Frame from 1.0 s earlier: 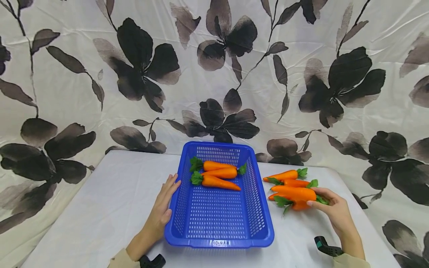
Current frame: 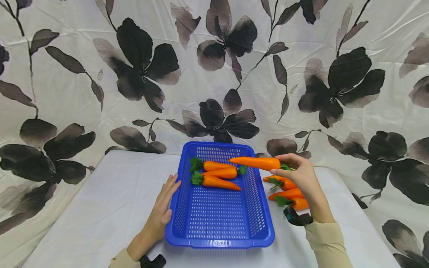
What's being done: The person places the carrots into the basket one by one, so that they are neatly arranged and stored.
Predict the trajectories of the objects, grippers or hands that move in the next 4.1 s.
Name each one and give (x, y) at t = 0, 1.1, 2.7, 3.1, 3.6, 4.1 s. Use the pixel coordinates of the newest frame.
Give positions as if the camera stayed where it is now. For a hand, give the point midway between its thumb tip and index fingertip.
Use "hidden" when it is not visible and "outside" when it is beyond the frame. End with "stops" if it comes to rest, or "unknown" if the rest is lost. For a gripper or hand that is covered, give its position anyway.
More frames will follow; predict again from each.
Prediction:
orange toy carrot: (260, 163) (219, 182) (217, 190) stops
right hand: (266, 163) (223, 177) (221, 185) (225, 177) (250, 162) (298, 170)

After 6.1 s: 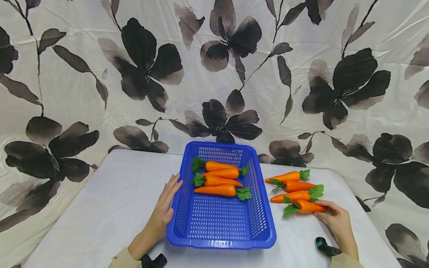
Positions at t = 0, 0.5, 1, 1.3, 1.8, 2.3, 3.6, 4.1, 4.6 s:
orange toy carrot: (308, 208) (309, 205) (310, 204) (310, 200) (311, 188) (310, 178) (224, 171) (220, 191) (220, 194)

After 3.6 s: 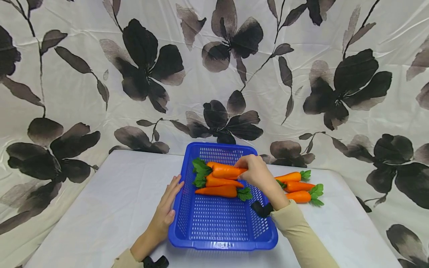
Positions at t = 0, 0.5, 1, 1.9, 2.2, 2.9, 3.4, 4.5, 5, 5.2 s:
orange toy carrot: (225, 172) (221, 191) (222, 195) (222, 200) stops
right hand: (231, 172) (224, 190) unknown

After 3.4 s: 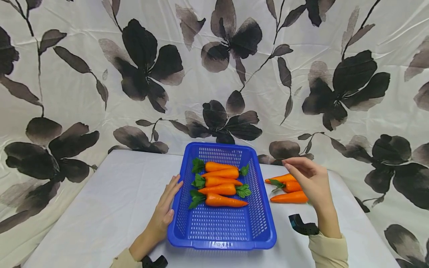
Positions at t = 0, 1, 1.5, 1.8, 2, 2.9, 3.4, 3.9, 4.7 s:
orange toy carrot: (294, 197) (294, 197) (293, 197) (294, 200) (294, 200) (295, 204) (295, 204) (296, 199) (291, 180)

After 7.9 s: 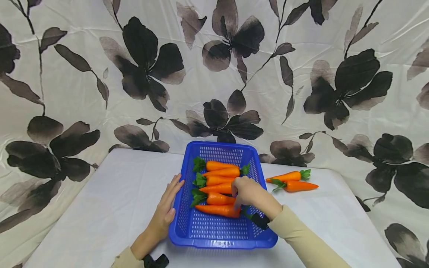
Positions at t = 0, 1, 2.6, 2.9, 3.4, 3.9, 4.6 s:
orange toy carrot: (297, 186) (297, 186) (298, 186) (299, 190) (299, 194) stops
right hand: (227, 201) (283, 173) (304, 187) (306, 191) (304, 194) (305, 198) (305, 200)

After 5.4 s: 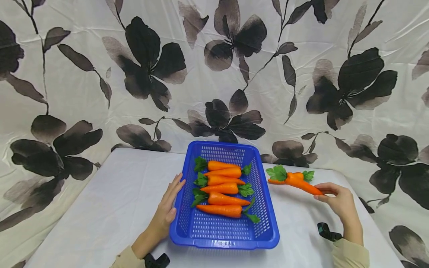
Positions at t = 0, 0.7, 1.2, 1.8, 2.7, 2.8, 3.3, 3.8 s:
orange toy carrot: (300, 184) (286, 172) (258, 177) (226, 197) (218, 219) stops
right hand: (307, 191) (295, 181) (270, 185) (241, 196) (231, 216) stops

